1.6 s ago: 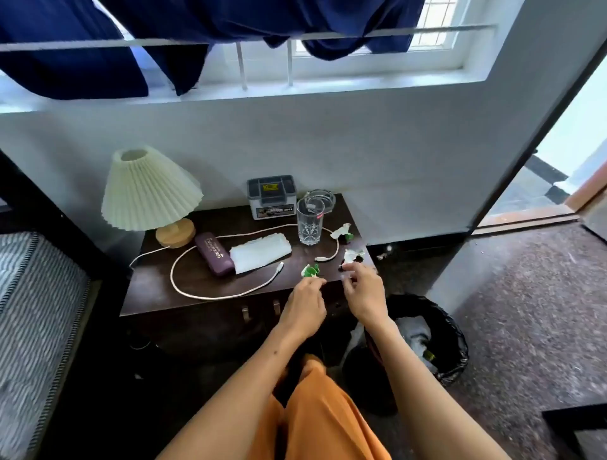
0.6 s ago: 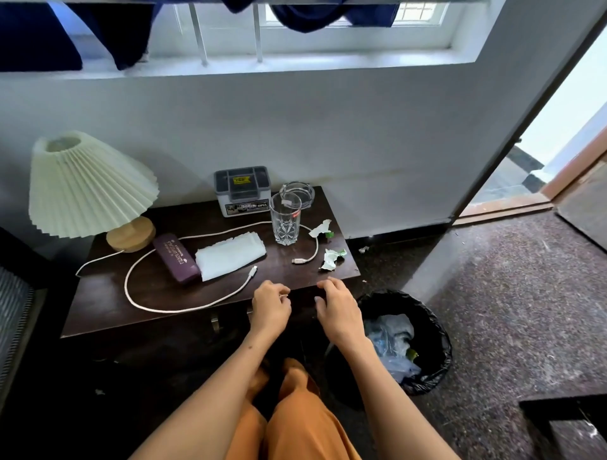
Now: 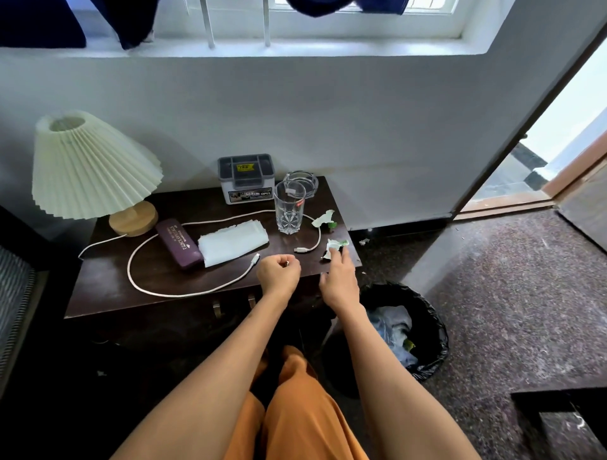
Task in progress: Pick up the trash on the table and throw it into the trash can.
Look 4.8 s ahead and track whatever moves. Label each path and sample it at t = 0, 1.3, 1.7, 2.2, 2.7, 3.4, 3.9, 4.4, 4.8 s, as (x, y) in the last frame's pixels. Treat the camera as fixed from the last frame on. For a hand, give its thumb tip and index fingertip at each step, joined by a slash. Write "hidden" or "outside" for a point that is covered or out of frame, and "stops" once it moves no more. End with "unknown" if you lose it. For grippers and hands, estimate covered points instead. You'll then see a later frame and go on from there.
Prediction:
crumpled green and white wrapper: hidden (350, 287) (397, 312) hidden hidden hidden hidden hidden hidden
crumpled green and white wrapper: (334, 248) (372, 299) (412, 328) hidden hidden hidden hidden hidden hidden
crumpled green and white wrapper: (325, 220) (325, 220) (325, 220) (325, 220) (325, 220) (325, 220) (325, 220) (330, 224) (340, 254)
left hand: (291, 262)/(296, 261) (345, 294)/(352, 290) (396, 323)/(400, 323) (388, 317)/(396, 308) (302, 268)/(305, 254) (270, 243)/(272, 238) (301, 241)/(303, 238) (302, 244)/(306, 240) (332, 255)/(336, 251)
right hand: (328, 272)/(332, 248) (377, 294)/(373, 289) (426, 329)/(417, 320) (412, 331)/(413, 314) (354, 284)/(355, 263) (308, 245)/(316, 232) (318, 234)/(323, 213) (332, 229)/(327, 231) (342, 254)/(341, 250)

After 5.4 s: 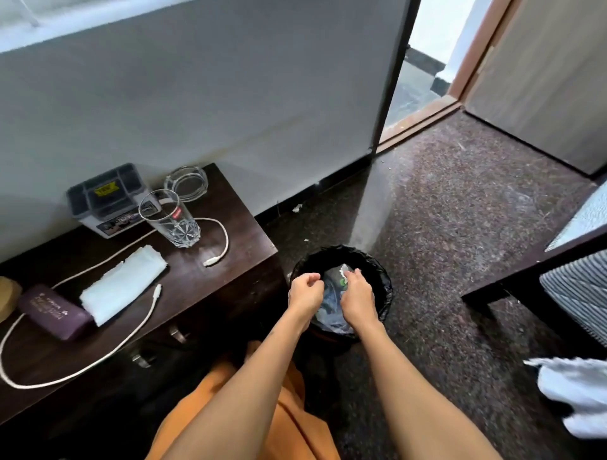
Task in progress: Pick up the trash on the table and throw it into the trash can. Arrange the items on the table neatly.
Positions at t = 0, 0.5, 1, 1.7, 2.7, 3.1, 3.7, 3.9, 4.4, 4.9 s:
purple glasses case: (55, 312) (55, 312) (55, 312) (45, 315) (57, 286) (60, 266) (45, 253) (45, 246) (31, 241) (31, 248)
left hand: (321, 285)/(321, 278) (289, 287)/(292, 280) (126, 315)/(135, 308) outside/(11, 368) (16, 325)/(4, 306) (28, 290)/(14, 266) (26, 282)/(32, 280) (31, 279)/(31, 273) (43, 286)/(23, 270) (48, 329)/(41, 320)
right hand: (347, 291)/(347, 269) (316, 275)/(321, 256) (173, 292)/(177, 266) (31, 352)/(52, 322) (28, 285)/(47, 265) (64, 271)/(70, 257) (65, 255)/(70, 242) (66, 262)/(70, 234) (68, 270)/(62, 236) (106, 279)/(107, 257)

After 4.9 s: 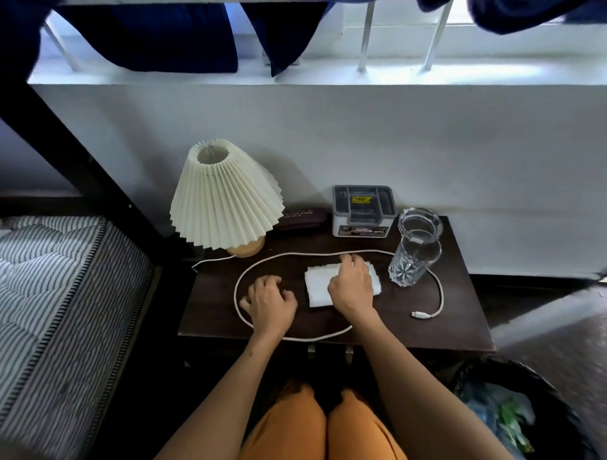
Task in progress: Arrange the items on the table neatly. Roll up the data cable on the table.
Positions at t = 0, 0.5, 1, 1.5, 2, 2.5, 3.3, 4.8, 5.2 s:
white data cable: (275, 256) (275, 256) (273, 261) (346, 258) (417, 129) outside (528, 23) (559, 89) outside
left hand: (284, 291)/(279, 278) (277, 320)/(268, 312) (287, 339)/(287, 341) (325, 257)/(316, 249) (402, 130)/(407, 118) (386, 129)/(392, 136) unknown
right hand: (340, 279)/(344, 258) (357, 328)/(366, 317) (356, 340)/(376, 329) (363, 263)/(373, 238) (414, 142)/(415, 111) outside unknown

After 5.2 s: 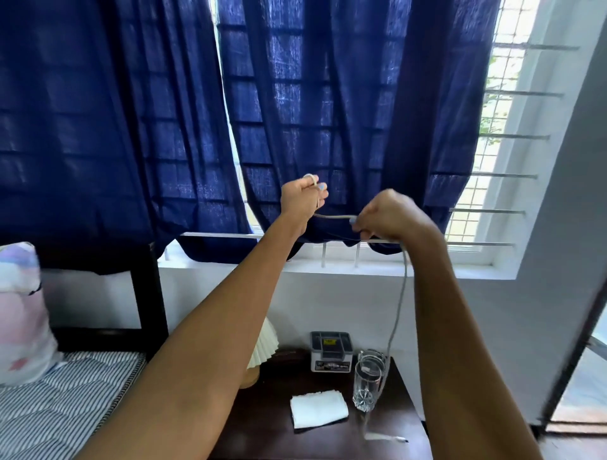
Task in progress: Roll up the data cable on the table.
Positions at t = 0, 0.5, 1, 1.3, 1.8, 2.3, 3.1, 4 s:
white data cable: (405, 266) (399, 278) (378, 277) (368, 276) (387, 275) (404, 251) (348, 287) (330, 229)
left hand: (324, 189)/(322, 179) (334, 199)/(355, 206) (355, 210)/(375, 215) (358, 191)/(370, 193) (301, 200)/(310, 201) (332, 212)/(349, 218) (329, 207)/(348, 207) (322, 185)/(329, 239)
right hand: (354, 223)/(358, 230) (354, 169)/(348, 174) (360, 190)/(358, 196) (353, 217)/(347, 230) (340, 243)/(343, 251) (353, 188)/(345, 192) (335, 235)/(324, 240) (340, 205)/(336, 205)

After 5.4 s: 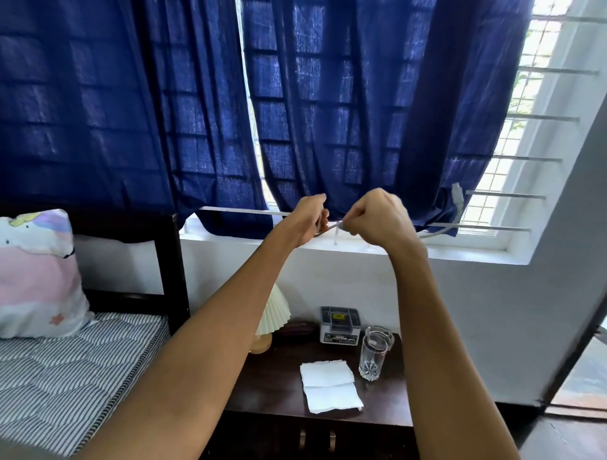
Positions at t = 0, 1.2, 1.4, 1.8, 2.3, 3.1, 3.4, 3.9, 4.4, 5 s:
white data cable: (334, 226) (308, 242) (306, 230) (314, 225) (320, 233) (332, 247) (330, 241) (324, 237) stops
left hand: (321, 198)/(325, 208) (302, 211)/(314, 209) (300, 209)/(317, 208) (307, 207)/(324, 207) (318, 218)/(328, 219) (326, 194)/(345, 239) (316, 185)/(325, 225) (310, 185)/(315, 219) (332, 200)/(322, 227) (329, 200)/(323, 224)
right hand: (348, 223)/(348, 224) (322, 249)/(323, 247) (340, 244)/(341, 241) (340, 263)/(344, 255) (334, 228)/(324, 228) (333, 226)/(332, 225) (334, 215)/(332, 220) (335, 217)/(328, 215) (329, 234)/(325, 222) (334, 229)/(326, 222)

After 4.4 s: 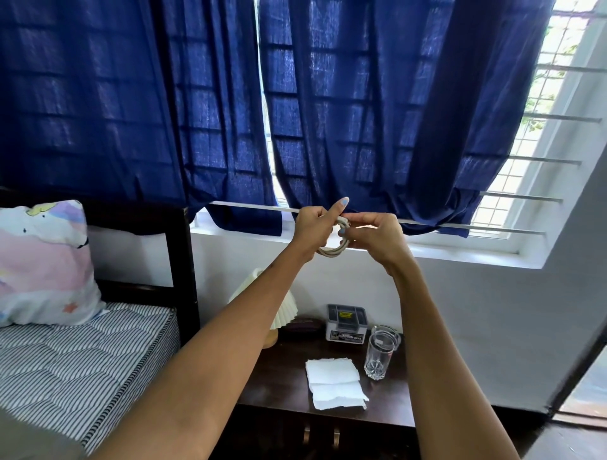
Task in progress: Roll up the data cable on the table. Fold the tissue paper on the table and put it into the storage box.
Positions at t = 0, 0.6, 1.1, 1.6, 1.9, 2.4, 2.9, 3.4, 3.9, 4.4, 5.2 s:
white data cable: (335, 236) (334, 238) (331, 238) (330, 244) (328, 246) (325, 245) (314, 261) (314, 293) (290, 352) (273, 369) (269, 356)
left hand: (345, 198)/(334, 224) (342, 197)/(335, 221) (337, 195)/(328, 223) (339, 200)/(325, 230) (330, 198)/(320, 231) (326, 198)/(319, 226) (316, 226)/(315, 248) (309, 286)/(307, 289) (280, 355)/(279, 347) (264, 372)/(263, 369) (263, 363)/(258, 359)
right hand: (341, 231)/(337, 219) (346, 226)/(338, 219) (345, 218)/(341, 228) (346, 229)/(336, 234) (340, 228)/(328, 235) (337, 230)/(328, 228) (323, 254)/(319, 258) (321, 294)/(321, 290) (298, 354)/(303, 347) (284, 367)/(280, 364) (281, 358)/(279, 352)

